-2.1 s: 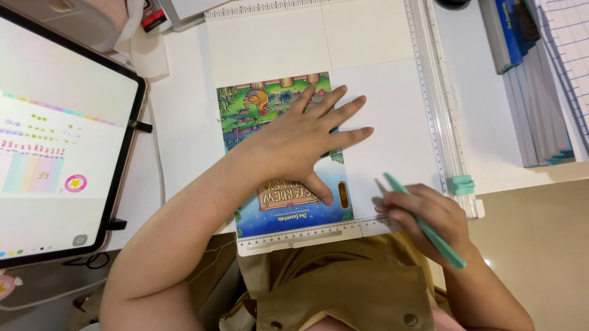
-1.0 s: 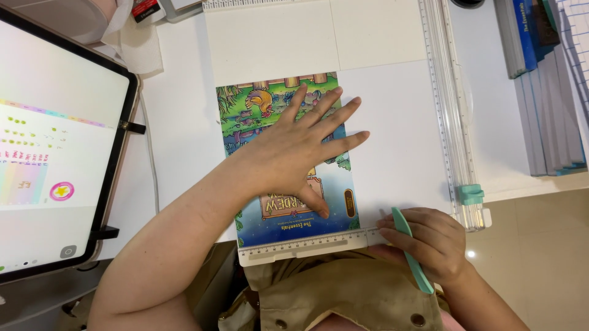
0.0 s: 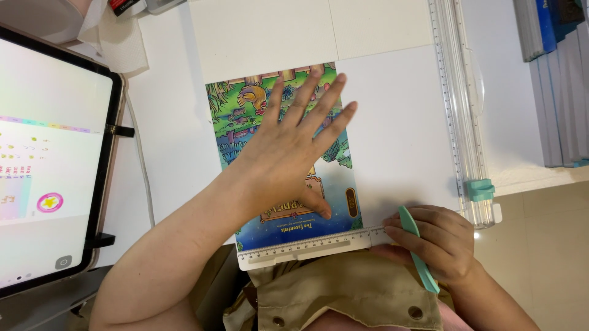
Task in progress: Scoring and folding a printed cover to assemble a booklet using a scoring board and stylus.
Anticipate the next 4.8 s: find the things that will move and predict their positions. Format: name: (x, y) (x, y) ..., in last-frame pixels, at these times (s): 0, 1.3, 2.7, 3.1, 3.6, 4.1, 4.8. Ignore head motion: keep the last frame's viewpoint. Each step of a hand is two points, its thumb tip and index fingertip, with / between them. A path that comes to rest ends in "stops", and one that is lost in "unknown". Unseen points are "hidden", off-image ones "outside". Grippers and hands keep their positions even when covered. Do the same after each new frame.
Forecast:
mint green scoring stylus: (418, 251) (441, 252) (402, 264) (402, 253) (425, 259) (421, 258) (418, 260)
right hand: (376, 248)/(390, 230) (418, 235)/(408, 216) (381, 241)/(370, 232) (384, 235)/(369, 223) (404, 236)/(388, 234) (400, 239)/(383, 233) (398, 242)/(380, 236)

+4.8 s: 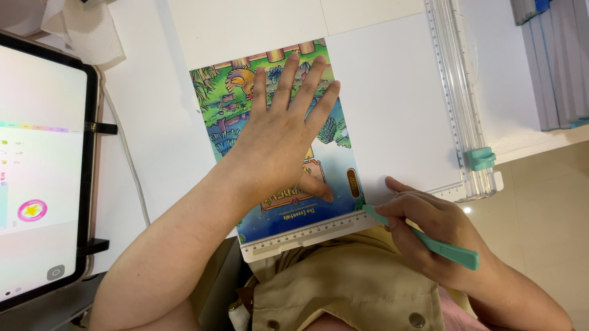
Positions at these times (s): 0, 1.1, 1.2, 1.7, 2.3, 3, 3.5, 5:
mint green scoring stylus: (421, 238) (405, 254) (403, 254) (423, 237) (444, 210) (455, 200) (454, 201) (422, 237)
right hand: (399, 222)/(380, 218) (380, 227)/(369, 225) (381, 225)/(371, 225) (393, 216)/(382, 209) (433, 205)/(425, 180) (433, 182)/(431, 168) (432, 183)/(433, 171) (389, 225)/(385, 220)

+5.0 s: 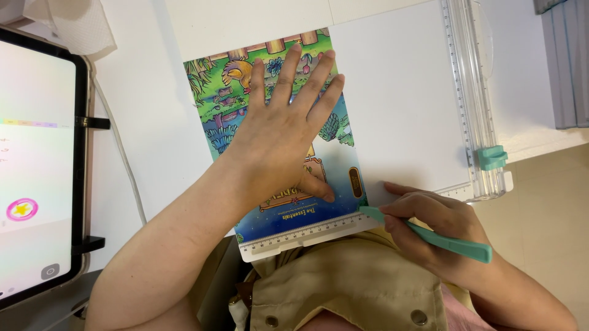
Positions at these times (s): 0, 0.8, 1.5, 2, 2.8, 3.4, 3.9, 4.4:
mint green scoring stylus: (425, 235) (411, 254) (435, 228) (419, 231) (405, 255) (398, 244) (393, 221) (389, 200)
left hand: (332, 202)/(339, 77) (334, 202)/(339, 78) (333, 203)/(339, 78) (331, 201)/(353, 89) (332, 202)/(352, 90) (331, 201)/(351, 90) (331, 202)/(350, 90) (332, 202)/(320, 63)
right hand: (391, 222)/(387, 218) (375, 227)/(378, 228) (393, 221)/(393, 217) (400, 226)/(378, 200) (385, 237)/(370, 219) (381, 220)/(365, 207) (377, 200)/(361, 185) (372, 181)/(356, 165)

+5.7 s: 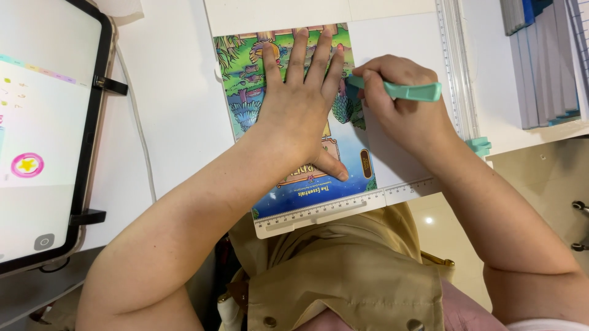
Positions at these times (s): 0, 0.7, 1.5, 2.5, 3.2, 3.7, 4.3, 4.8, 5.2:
mint green scoring stylus: (393, 89) (382, 36) (433, 176) (434, 208) (422, 221) (411, 202) (397, 143) (388, 99) (385, 59)
left hand: (345, 180)/(341, 50) (345, 180)/(341, 54) (346, 182)/(359, 63) (347, 181)/(359, 62) (350, 182)/(359, 63) (349, 181)/(360, 63) (344, 181)/(352, 58) (344, 180)/(340, 48) (344, 180)/(338, 48)
right hand: (370, 74)/(356, 75) (360, 23)/(348, 38) (398, 183)/(401, 157) (417, 199)/(409, 216) (413, 206)/(399, 220) (406, 189)/(389, 200) (393, 133)/(377, 144) (379, 92)/(368, 107) (375, 57)/(364, 72)

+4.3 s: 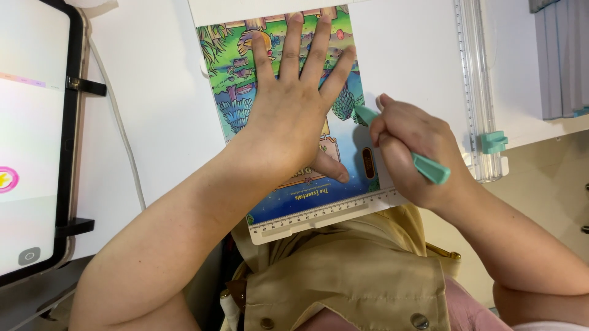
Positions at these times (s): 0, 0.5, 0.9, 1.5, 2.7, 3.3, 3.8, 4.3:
mint green scoring stylus: (401, 145) (393, 96) (390, 49) (387, 2) (434, 211) (430, 217) (424, 204) (414, 166)
left hand: (345, 181)/(352, 47) (344, 180)/(339, 35) (345, 180)/(337, 36) (344, 182)/(344, 51) (341, 176)/(345, 48) (344, 179)/(347, 48) (352, 169)/(349, 44) (345, 131)/(349, 44)
right hand: (397, 134)/(380, 147) (382, 89)/(369, 105) (378, 47)/(365, 64) (373, 13)/(364, 31) (415, 202)/(414, 205) (413, 204)/(411, 212) (410, 188)/(407, 196) (397, 150)/(391, 150)

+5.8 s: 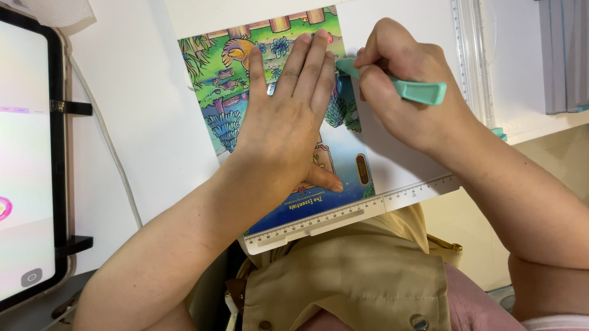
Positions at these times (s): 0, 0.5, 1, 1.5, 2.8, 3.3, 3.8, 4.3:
mint green scoring stylus: (390, 83) (380, 43) (372, 19) (464, 130) (439, 217) (427, 236) (422, 229) (456, 209)
left hand: (336, 190)/(329, 54) (337, 190)/(330, 54) (338, 191)/(336, 60) (339, 190)/(367, 78) stops
right hand: (375, 73)/(370, 69) (364, 35)/(354, 36) (357, 3)/(359, 23) (421, 119)/(413, 106) (407, 210)/(402, 211) (395, 220)/(404, 213) (394, 208)/(398, 198) (417, 192)/(424, 187)

